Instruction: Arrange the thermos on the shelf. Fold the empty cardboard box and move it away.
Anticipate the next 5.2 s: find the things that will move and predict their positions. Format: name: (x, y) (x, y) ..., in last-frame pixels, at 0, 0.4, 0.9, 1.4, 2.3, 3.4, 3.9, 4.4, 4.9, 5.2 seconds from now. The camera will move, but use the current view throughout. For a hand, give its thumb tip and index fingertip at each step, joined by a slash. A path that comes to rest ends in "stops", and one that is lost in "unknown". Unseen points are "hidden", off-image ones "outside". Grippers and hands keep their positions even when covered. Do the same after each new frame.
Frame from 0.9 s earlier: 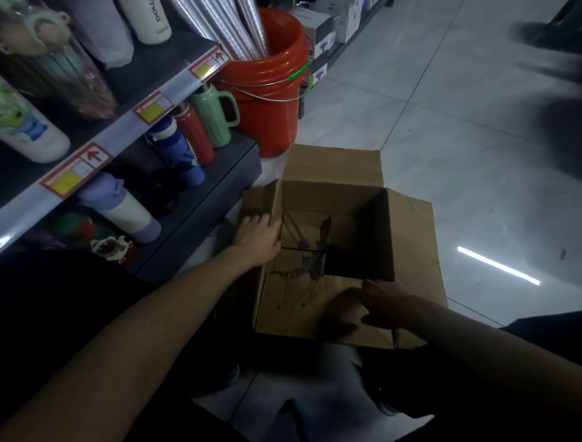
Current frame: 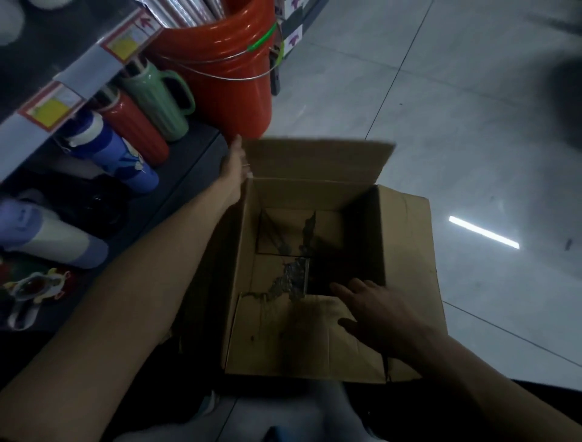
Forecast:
brown cardboard box: (314, 273) (312, 284) (311, 283) (307, 289) (332, 286) (304, 286) (310, 266) (317, 216) (390, 43) hidden
left hand: (242, 138)/(261, 154) (267, 247)/(271, 221) (201, 292)/(174, 286) (166, 300)/(162, 302) (295, 351)/(286, 297) (278, 342)/(263, 302) (291, 320)/(273, 280) (301, 250)/(266, 219) (347, 47)/(312, 3) unknown
right hand: (334, 315)/(325, 276) (313, 340)/(308, 311) (380, 321)/(401, 301) (392, 311)/(419, 297) (405, 310)/(430, 301) (323, 357)/(334, 306) (331, 322)/(353, 277) (339, 242)/(373, 236) (447, 84)/(480, 93) unknown

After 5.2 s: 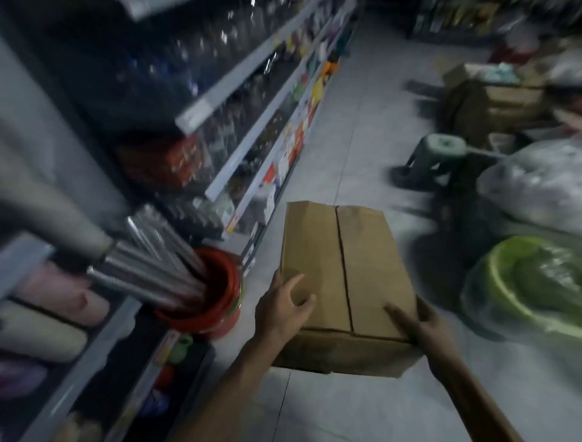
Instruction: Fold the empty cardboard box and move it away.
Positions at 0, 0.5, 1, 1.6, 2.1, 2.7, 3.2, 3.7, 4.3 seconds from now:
brown cardboard box: (346, 287) (509, 13) outside outside outside outside outside outside (387, 41)
left hand: (315, 294)/(305, 271) (444, 28)/(423, 3) outside outside outside outside outside outside (381, 44)/(378, 46)
right hand: (388, 309)/(396, 296) outside outside outside outside outside outside outside (395, 37)/(398, 40)

